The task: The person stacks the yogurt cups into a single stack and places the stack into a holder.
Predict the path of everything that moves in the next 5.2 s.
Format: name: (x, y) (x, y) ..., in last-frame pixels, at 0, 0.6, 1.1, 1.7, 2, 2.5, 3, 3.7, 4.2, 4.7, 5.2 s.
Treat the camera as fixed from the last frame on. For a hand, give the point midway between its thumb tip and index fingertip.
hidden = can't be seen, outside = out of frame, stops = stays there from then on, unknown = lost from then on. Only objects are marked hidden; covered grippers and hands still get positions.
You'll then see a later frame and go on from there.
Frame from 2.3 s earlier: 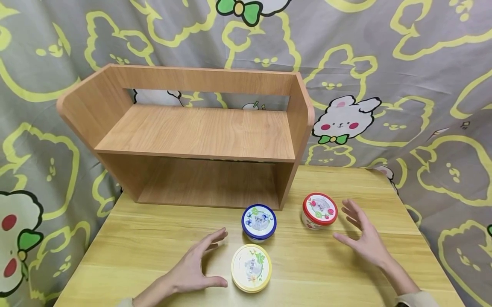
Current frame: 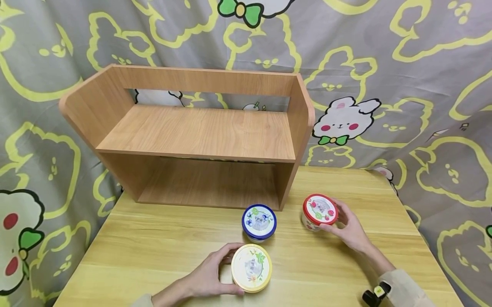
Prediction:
yogurt cup with yellow lid: (251, 269) (252, 269) (252, 269) (251, 269) (252, 269) (252, 269) (250, 270) (244, 276) (245, 285) stops
strawberry yogurt cup with red lid: (319, 212) (323, 216) (324, 220) (318, 229) (310, 235) (294, 244) (278, 250) (264, 259) (258, 263) stops
right hand: (327, 214) (332, 218) (334, 222) (327, 232) (319, 238) (302, 247) (286, 252) (271, 260) (264, 264) (263, 264) (271, 260)

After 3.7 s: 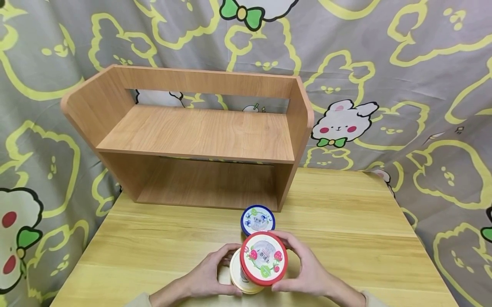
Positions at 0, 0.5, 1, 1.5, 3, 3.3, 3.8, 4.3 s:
yogurt cup with yellow lid: (243, 276) (244, 285) stops
right hand: (270, 259) (263, 264) (262, 264) (270, 260) (274, 226) (270, 225) (263, 225) (264, 225)

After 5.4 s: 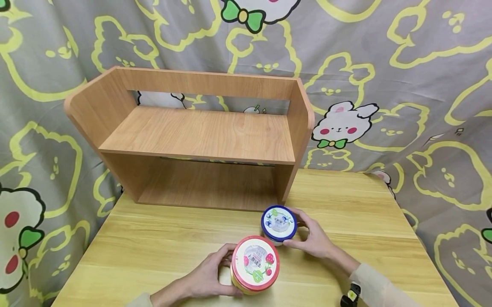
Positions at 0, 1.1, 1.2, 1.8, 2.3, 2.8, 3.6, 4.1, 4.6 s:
blueberry yogurt cup with blue lid: (279, 225) (294, 218) (295, 217) (296, 217) (286, 231) (273, 242) (265, 250) stops
right hand: (286, 227) (304, 220) (305, 220) (307, 219) (298, 230) (285, 239) (276, 246) stops

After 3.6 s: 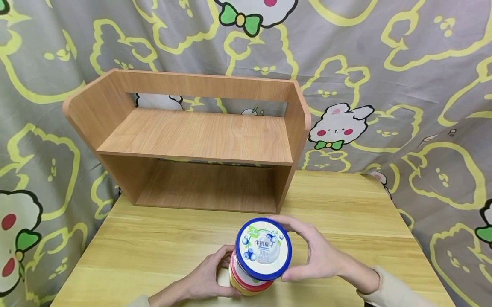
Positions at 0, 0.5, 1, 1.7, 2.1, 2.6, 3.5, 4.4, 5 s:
right hand: (274, 246) (272, 245) (271, 245) (280, 238) (291, 226) (293, 224) (291, 199) (284, 196) (284, 196)

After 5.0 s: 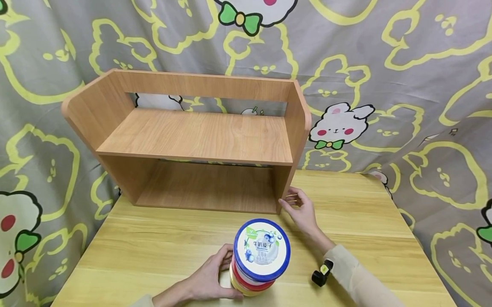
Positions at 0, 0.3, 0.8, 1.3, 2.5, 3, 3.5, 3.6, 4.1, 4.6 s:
yogurt cup with yellow lid: (246, 291) (246, 291) (245, 286) (240, 274) (209, 216) (202, 194) (193, 169) (190, 162) (181, 140) (185, 136)
strawberry yogurt cup with red lid: (253, 282) (253, 283) (251, 278) (245, 266) (206, 197) (194, 171) (184, 140) (179, 131) (172, 104) (180, 100)
blueberry yogurt cup with blue lid: (261, 252) (262, 251) (260, 246) (252, 235) (201, 160) (183, 120) (168, 81) (160, 70) (156, 49) (169, 51)
left hand: (243, 275) (244, 275) (244, 271) (236, 259) (200, 206) (190, 184) (181, 155) (177, 147) (170, 126) (174, 121)

